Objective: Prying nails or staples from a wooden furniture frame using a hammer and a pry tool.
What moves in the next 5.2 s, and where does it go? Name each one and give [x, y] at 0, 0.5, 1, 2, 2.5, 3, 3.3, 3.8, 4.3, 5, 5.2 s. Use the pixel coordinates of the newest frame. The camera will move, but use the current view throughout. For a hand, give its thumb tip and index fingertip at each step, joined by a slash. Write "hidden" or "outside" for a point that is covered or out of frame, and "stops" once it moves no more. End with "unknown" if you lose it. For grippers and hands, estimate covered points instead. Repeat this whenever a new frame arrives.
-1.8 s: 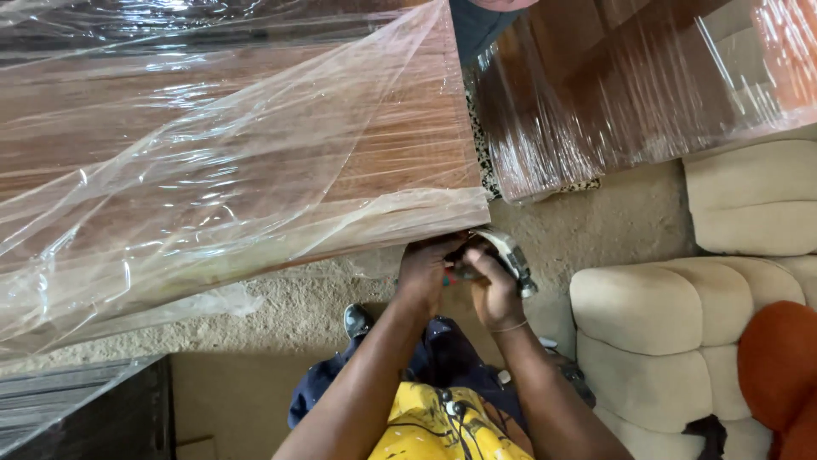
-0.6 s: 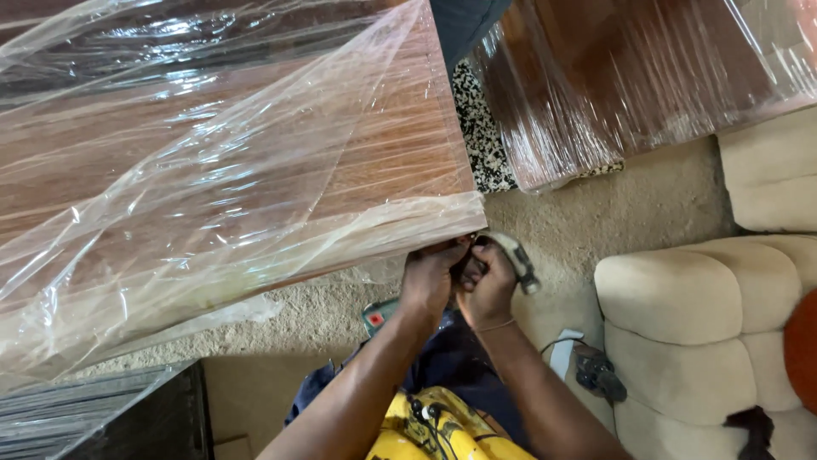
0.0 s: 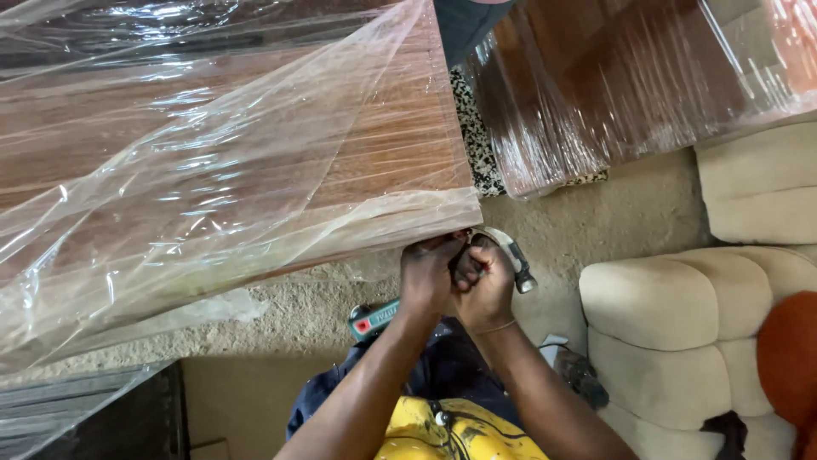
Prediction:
claw hammer with green and red handle: [465, 280] [465, 274] [496, 260] [462, 274] [466, 279] [490, 259] [473, 271] [487, 264] [488, 273] [492, 268] [482, 285]
left hand: [456, 237]/[462, 241] [459, 242]/[470, 255] [460, 247]/[474, 266] [460, 231]/[461, 253] [457, 241]/[467, 247] [456, 243]/[469, 266] [469, 250]/[467, 252] [459, 242]/[463, 252] [449, 243]/[460, 258] [453, 236]/[465, 241] [450, 240]/[461, 248]
right hand: [471, 249]/[485, 269] [461, 251]/[485, 268] [470, 252]/[496, 263] [459, 255]/[480, 276] [462, 256]/[485, 274] [461, 253]/[485, 263] [462, 253]/[478, 265] [466, 249]/[475, 276] [458, 251]/[473, 269] [470, 243]/[469, 257] [467, 248]/[465, 258]

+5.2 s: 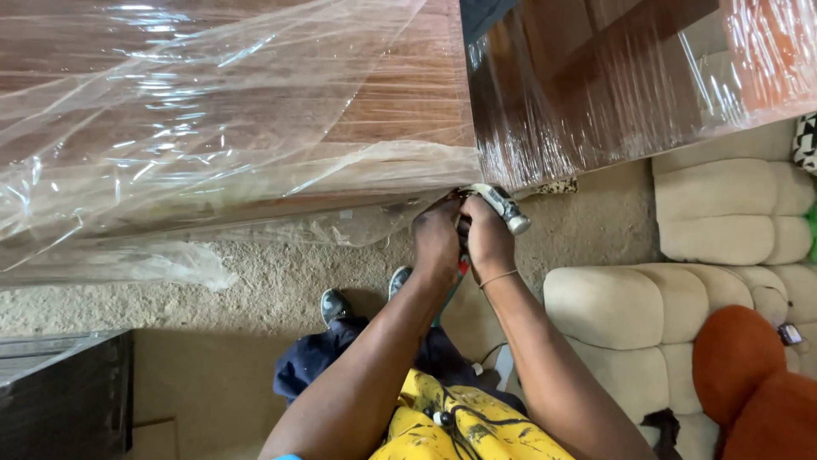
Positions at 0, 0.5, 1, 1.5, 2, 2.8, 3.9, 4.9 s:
claw hammer with green and red handle: [475, 245] [462, 246] [473, 268] [490, 298] [492, 379] outside outside outside
small round metal furniture glide: hidden hidden [463, 214] [475, 280] outside outside hidden outside
left hand: [448, 202]/[458, 210] [452, 199]/[463, 203] [455, 205]/[459, 215] [456, 248]/[462, 238] [440, 336]/[427, 300] outside outside outside
right hand: [464, 209]/[461, 219] [462, 207]/[471, 228] [463, 214]/[473, 227] [472, 245]/[491, 256] [460, 342]/[457, 338] outside outside outside

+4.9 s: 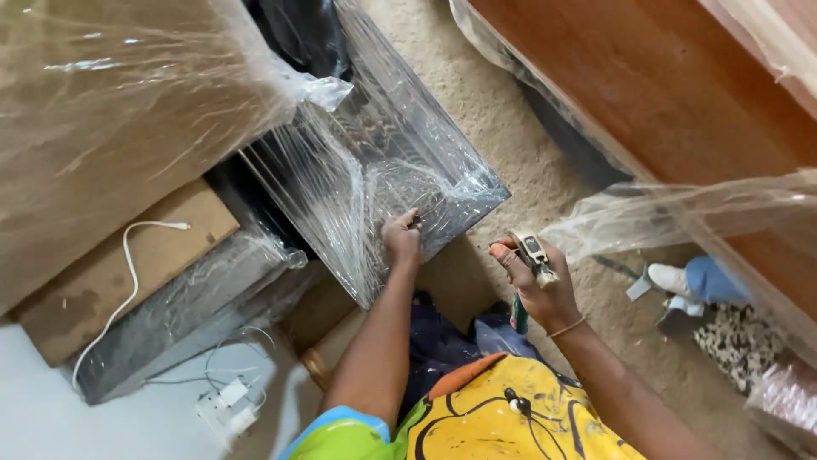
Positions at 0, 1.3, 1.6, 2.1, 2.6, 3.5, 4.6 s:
claw hammer with green and red handle: [529, 279] outside outside outside outside outside outside
small round metal furniture glide: [415, 222] hidden [631, 373] hidden hidden hidden hidden
left hand: [420, 225]/[418, 212] [751, 425]/[739, 427] outside outside outside outside outside
right hand: [492, 246]/[499, 247] outside outside outside outside outside outside

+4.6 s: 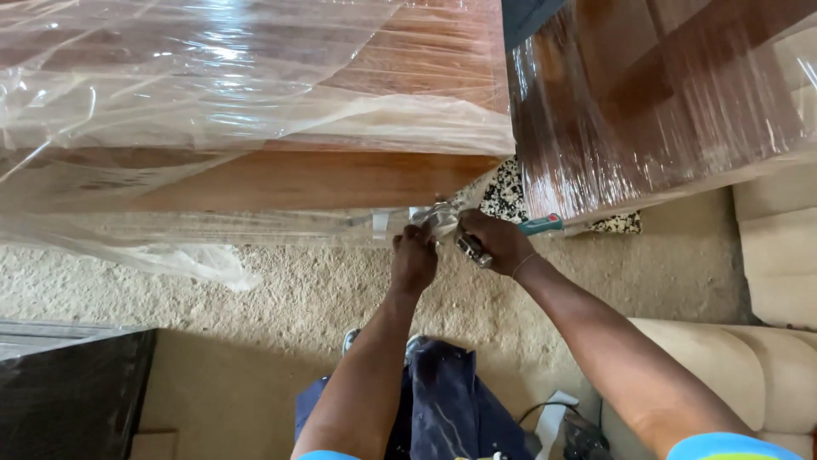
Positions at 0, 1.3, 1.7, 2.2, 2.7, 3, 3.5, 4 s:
claw hammer with green and red handle: [500, 236] [474, 214] [465, 232] [450, 277] [438, 266] [445, 252] [442, 262] [452, 269]
left hand: [432, 239]/[431, 222] [416, 225]/[421, 231] [402, 223]/[407, 228] [406, 240]/[411, 243] [427, 236]/[433, 228] [426, 243]/[434, 246] [453, 277]/[443, 286] [465, 277]/[458, 288]
right hand: [461, 244]/[461, 232] [449, 217]/[440, 209] [443, 236]/[446, 236] [449, 248]/[446, 266] [447, 247]/[443, 249] [442, 230]/[436, 246] [432, 239]/[447, 251] [447, 237]/[456, 248]

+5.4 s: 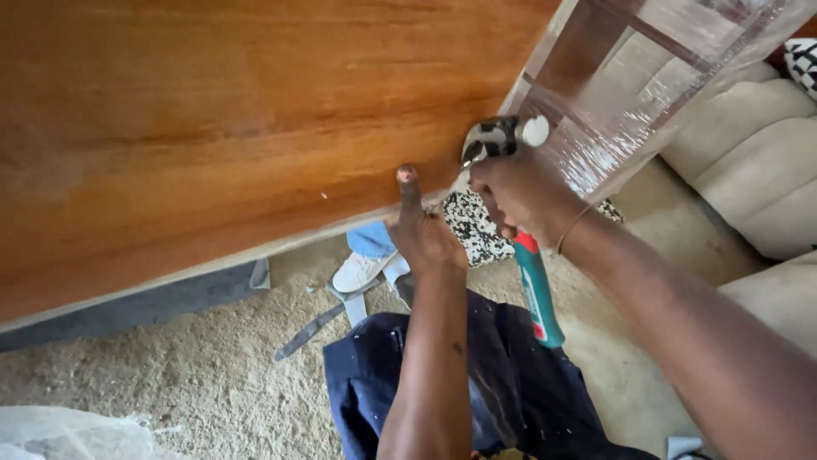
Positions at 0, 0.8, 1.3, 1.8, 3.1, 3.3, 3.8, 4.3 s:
claw hammer with green and red handle: [520, 224] [514, 236] [531, 234] [511, 216] [558, 260] [546, 289] [484, 280] [517, 333]
small round metal furniture glide: [471, 161] [471, 161] [471, 161] [471, 161] hidden hidden hidden [441, 329]
left hand: [410, 166]/[388, 170] [419, 184]/[401, 184] [408, 172]/[392, 174] [404, 171]/[386, 174] [378, 220]/[381, 219] [379, 236]/[377, 229] [417, 295]/[417, 294] [430, 336]/[430, 333]
right hand: [471, 181]/[488, 199] [452, 184]/[466, 186] [473, 191]/[475, 195] [478, 185]/[501, 209] [510, 234]/[522, 237] [497, 262]/[498, 267] [483, 289]/[479, 285] [514, 336]/[511, 331]

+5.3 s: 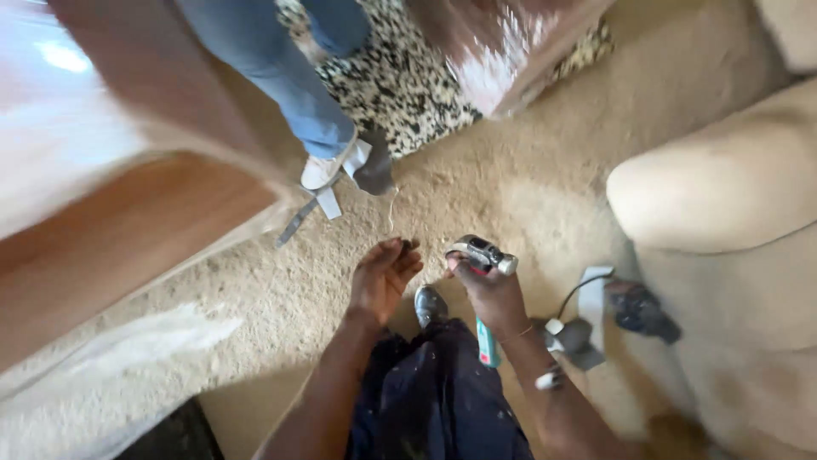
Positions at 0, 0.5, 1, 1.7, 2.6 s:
claw hammer with green and red handle: [483, 287] outside outside outside outside
small round metal furniture glide: [408, 245] outside outside hidden outside
left hand: [400, 240]/[403, 241] outside outside outside outside
right hand: [452, 257]/[451, 263] outside outside outside outside

